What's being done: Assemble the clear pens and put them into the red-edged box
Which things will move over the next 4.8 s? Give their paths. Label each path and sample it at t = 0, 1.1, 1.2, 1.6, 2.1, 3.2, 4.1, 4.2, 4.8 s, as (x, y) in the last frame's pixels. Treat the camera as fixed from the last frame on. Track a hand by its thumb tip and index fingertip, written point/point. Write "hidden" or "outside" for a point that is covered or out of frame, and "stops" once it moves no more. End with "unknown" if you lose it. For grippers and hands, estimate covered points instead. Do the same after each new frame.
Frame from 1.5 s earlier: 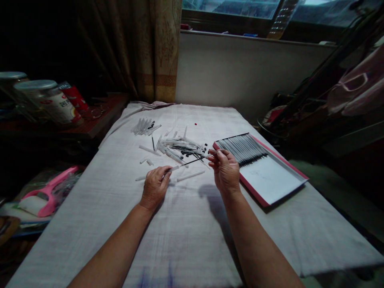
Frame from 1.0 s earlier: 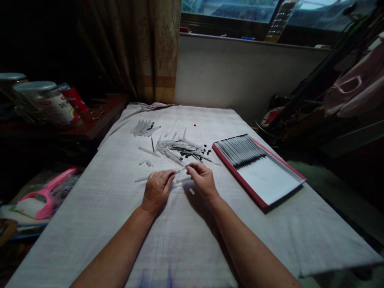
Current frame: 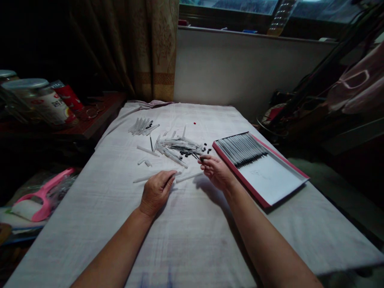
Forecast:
clear pen barrel: (175, 174) (180, 175) (180, 175) (181, 176) (180, 177) (180, 179) (181, 179) (181, 179) (181, 175)
black pen end plug: (200, 159) (189, 171) (187, 173) (187, 177) (187, 178) (188, 178) (186, 178) (186, 178) hidden
left hand: (173, 178)/(176, 173) (177, 182)/(180, 175) (177, 182)/(180, 175) (178, 182)/(182, 176) (178, 182)/(181, 176) (179, 184)/(182, 178) (179, 183)/(182, 178) stops
right hand: (201, 160)/(199, 158) (188, 173)/(189, 173) (187, 175)/(187, 173) (186, 178)/(185, 175) (187, 178)/(184, 176) (187, 181)/(186, 178) (188, 180)/(186, 179) (188, 180)/(186, 181) (188, 173)/(189, 185)

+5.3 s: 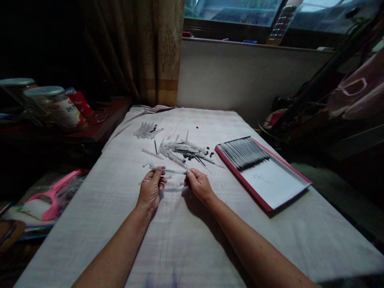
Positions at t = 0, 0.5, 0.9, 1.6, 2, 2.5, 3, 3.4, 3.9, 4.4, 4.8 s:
clear pen barrel: (168, 170) (131, 165) (160, 168) (181, 179) (182, 184) (182, 180) (191, 169) (238, 147) (238, 154) hidden hidden
clear pen cap: (152, 166) (151, 166) (181, 163) (190, 173) (187, 181) (187, 176) (201, 159) (232, 138) hidden hidden hidden
left hand: (165, 167)/(164, 169) (130, 160)/(136, 164) (164, 170)/(166, 163) (181, 184)/(184, 180) (181, 187)/(184, 186) (181, 183)/(185, 184) (181, 183)/(182, 188) (177, 178)/(178, 180) stops
right hand: (185, 170)/(186, 183) (149, 167)/(150, 162) (180, 161)/(180, 161) (189, 174)/(189, 173) (187, 179)/(186, 178) (184, 176)/(184, 175) (190, 168)/(190, 168) (237, 147)/(237, 144) (236, 152)/(236, 150) (211, 150)/(209, 149) (202, 147)/(201, 147)

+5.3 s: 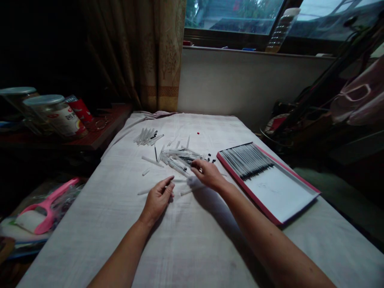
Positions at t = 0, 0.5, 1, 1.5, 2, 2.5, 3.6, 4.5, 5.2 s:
clear pen barrel: (185, 162) (161, 183) (166, 182) (169, 182) (174, 186) (176, 190) (171, 185) (181, 189) (183, 190)
black ink refill: hidden hidden (202, 162) (206, 160) (199, 176) (196, 181) hidden hidden hidden
black pen end plug: hidden hidden hidden hidden hidden hidden (187, 168) (204, 179) (194, 186)
left hand: (175, 184)/(174, 178) (162, 177)/(165, 182) (172, 183)/(174, 180) (174, 185)/(174, 177) (175, 189)/(179, 182) (177, 193)/(181, 184) (173, 188)/(175, 182) (180, 195)/(184, 187) (182, 196)/(185, 189)
right hand: (192, 169)/(190, 167) (200, 167)/(198, 167) (211, 167)/(210, 165) (214, 169)/(213, 169) (218, 169)/(216, 171) (212, 172)/(209, 175) (187, 169)/(185, 171) (204, 182)/(203, 178) (195, 186)/(197, 185)

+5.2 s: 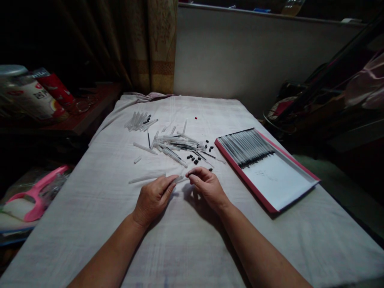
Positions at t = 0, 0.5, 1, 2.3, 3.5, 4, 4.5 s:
clear pen barrel: (176, 179) (178, 181) (180, 183) (181, 183) (181, 183) (172, 169) (136, 165)
left hand: (175, 185)/(178, 178) (176, 187)/(179, 180) (178, 189)/(181, 181) (178, 189)/(181, 182) (177, 189)/(181, 182) (171, 178)/(172, 174) (137, 164)/(144, 167)
right hand: (189, 176)/(190, 174) (186, 181)/(184, 178) (186, 182)/(186, 190) (188, 184)/(186, 182) (187, 184)/(187, 186) (193, 173)/(193, 175) (177, 173)/(174, 174)

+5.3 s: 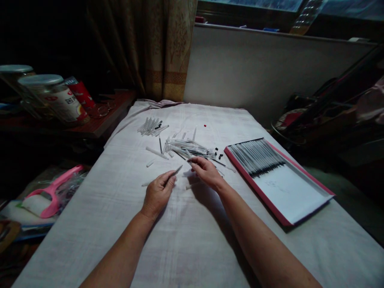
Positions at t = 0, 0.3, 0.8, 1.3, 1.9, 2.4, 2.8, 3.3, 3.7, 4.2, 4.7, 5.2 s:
clear pen barrel: (172, 174) (186, 180) (188, 186) (190, 188) (198, 177) (256, 148) (250, 155) hidden hidden hidden hidden hidden
clear pen cap: (190, 161) (201, 177) (198, 183) (195, 187) (210, 172) (255, 134) hidden hidden hidden hidden hidden hidden
clear pen barrel: hidden hidden hidden hidden hidden hidden hidden hidden (201, 145) (201, 137) (173, 177) (170, 173)
left hand: (174, 177)/(176, 173) (183, 187)/(186, 180) (186, 190)/(187, 184) (188, 193)/(189, 188) (184, 187)/(185, 182) (183, 184)/(178, 194) (181, 182)/(180, 191) (179, 179)/(180, 189) (177, 178)/(180, 189) (174, 172)/(174, 170) stops
right hand: (190, 165)/(185, 162) (202, 182)/(197, 177) (201, 185)/(195, 182) (198, 188)/(193, 187) (207, 175)/(206, 172) (255, 143)/(250, 142) (249, 151)/(248, 152) (242, 147)/(240, 147) (207, 148)/(206, 147) (209, 146)/(208, 145) (186, 189)/(183, 190) (213, 158)/(212, 158)

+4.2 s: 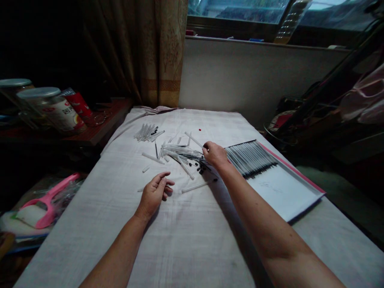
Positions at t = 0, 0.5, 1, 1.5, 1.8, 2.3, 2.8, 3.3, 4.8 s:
clear pen barrel: (195, 141) (168, 182) (164, 178) (168, 179) (173, 182) (175, 183) (174, 182) (175, 183) (180, 186)
black ink refill: hidden hidden (202, 160) (203, 161) (203, 165) (194, 169) (194, 167) (183, 176) hidden
left hand: (168, 176)/(170, 175) (167, 177)/(168, 177) (169, 177)/(170, 177) (172, 182)/(171, 175) (174, 185)/(176, 178) (176, 187)/(178, 180) (175, 186)/(177, 180) (175, 187)/(178, 181) (179, 190)/(182, 184)
right hand: (203, 149)/(203, 149) (181, 193)/(178, 194) (208, 161)/(207, 161) (214, 160)/(212, 160) (219, 151)/(218, 154) (210, 153)/(209, 157) (209, 154)/(208, 158) (183, 176)/(178, 177) (190, 184)/(186, 184)

